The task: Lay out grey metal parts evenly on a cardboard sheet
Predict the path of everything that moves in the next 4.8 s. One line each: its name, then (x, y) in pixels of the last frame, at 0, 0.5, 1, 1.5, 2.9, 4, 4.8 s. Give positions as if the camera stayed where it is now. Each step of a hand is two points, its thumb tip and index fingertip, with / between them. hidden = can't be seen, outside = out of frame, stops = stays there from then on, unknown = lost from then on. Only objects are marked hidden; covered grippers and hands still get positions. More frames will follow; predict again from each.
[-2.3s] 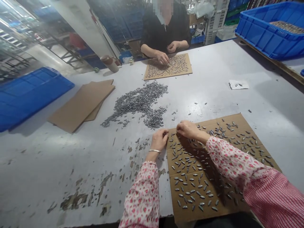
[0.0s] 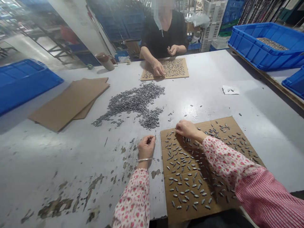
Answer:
left hand: (154, 138)/(154, 138) (154, 138)/(154, 138) (154, 137)/(154, 138) (154, 138)/(154, 138) (154, 137)/(154, 137) (155, 137)/(155, 137) (174, 150)/(174, 150)
right hand: (176, 129)/(177, 129) (177, 131)/(176, 132) (173, 130)/(173, 131) (172, 132)/(173, 133) (175, 138)/(176, 138) (181, 141)/(182, 141) (177, 146)/(179, 145)

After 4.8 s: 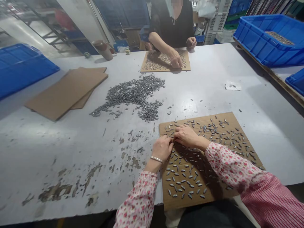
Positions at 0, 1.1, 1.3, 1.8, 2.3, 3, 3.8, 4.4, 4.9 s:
left hand: (172, 143)/(172, 143) (168, 143)/(169, 144) (168, 142)/(168, 144) (166, 143)/(166, 144) (166, 146)/(166, 147) (178, 137)/(177, 138) (181, 140)/(179, 141) (181, 143)/(180, 146) (185, 138)/(184, 140)
right hand: (175, 139)/(177, 139) (178, 137)/(179, 137) (180, 134)/(181, 135) (183, 139)/(184, 139) (183, 140)/(185, 139) (182, 135)/(183, 135) (186, 139)/(188, 140) (189, 138)/(191, 138) (192, 136)/(192, 136)

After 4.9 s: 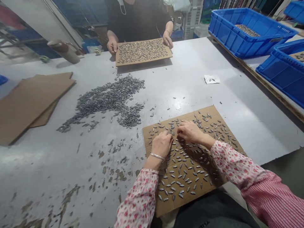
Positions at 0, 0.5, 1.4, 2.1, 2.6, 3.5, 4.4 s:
left hand: (172, 139)/(171, 140) (167, 136)/(167, 136) (169, 134)/(169, 135) (168, 133)/(168, 133) (165, 136)/(166, 137) (166, 129)/(165, 131) (154, 137)/(156, 137)
right hand: (178, 135)/(179, 135) (174, 133)/(174, 133) (175, 128)/(175, 128) (175, 130)/(175, 130) (171, 131)/(171, 131) (175, 129)/(175, 129) (168, 136)/(168, 137)

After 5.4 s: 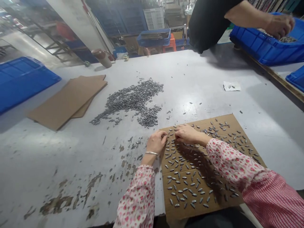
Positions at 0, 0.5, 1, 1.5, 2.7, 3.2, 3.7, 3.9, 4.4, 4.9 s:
handful of grey metal parts: hidden hidden hidden hidden (153, 131) (142, 146) (140, 147) stops
left hand: (166, 136)/(168, 136) (169, 131)/(168, 133) (174, 134)/(174, 135) (165, 133)/(166, 134) (158, 130)/(160, 129) (147, 142)/(147, 141) (145, 143)/(145, 143) stops
right hand: (178, 138)/(178, 138) (176, 130)/(177, 129) (180, 132)/(180, 131) (177, 134)/(177, 135) (173, 131)/(173, 130) (178, 121)/(178, 122) (174, 133)/(175, 133) (174, 135)/(175, 135) (170, 119)/(170, 118) (176, 128)/(175, 129)

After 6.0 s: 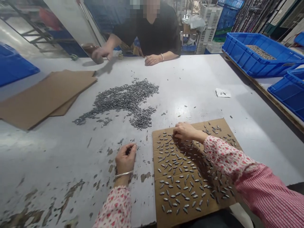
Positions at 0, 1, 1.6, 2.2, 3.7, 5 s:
handful of grey metal parts: (128, 151) (162, 135) hidden hidden hidden hidden
left hand: (135, 146)/(134, 145) (168, 133)/(168, 135) (174, 133)/(174, 134) (176, 131)/(175, 132) (180, 130)/(178, 131) (179, 127)/(177, 129)
right hand: (176, 135)/(175, 135) (177, 120)/(177, 117) (179, 136)/(179, 136) (183, 133)/(184, 134) (187, 129)/(186, 129) (185, 127)/(185, 128)

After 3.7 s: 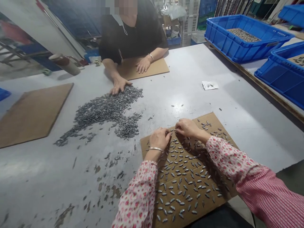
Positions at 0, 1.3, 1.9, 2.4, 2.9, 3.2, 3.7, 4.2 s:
handful of grey metal parts: hidden hidden hidden hidden hidden (161, 131) (162, 135) (162, 138)
left hand: (169, 133)/(168, 134) (168, 130)/(167, 132) (174, 130)/(173, 131) (175, 133)/(175, 133) (166, 132)/(167, 131) (165, 131)/(165, 131) (169, 131)/(169, 132) (165, 137)/(165, 138)

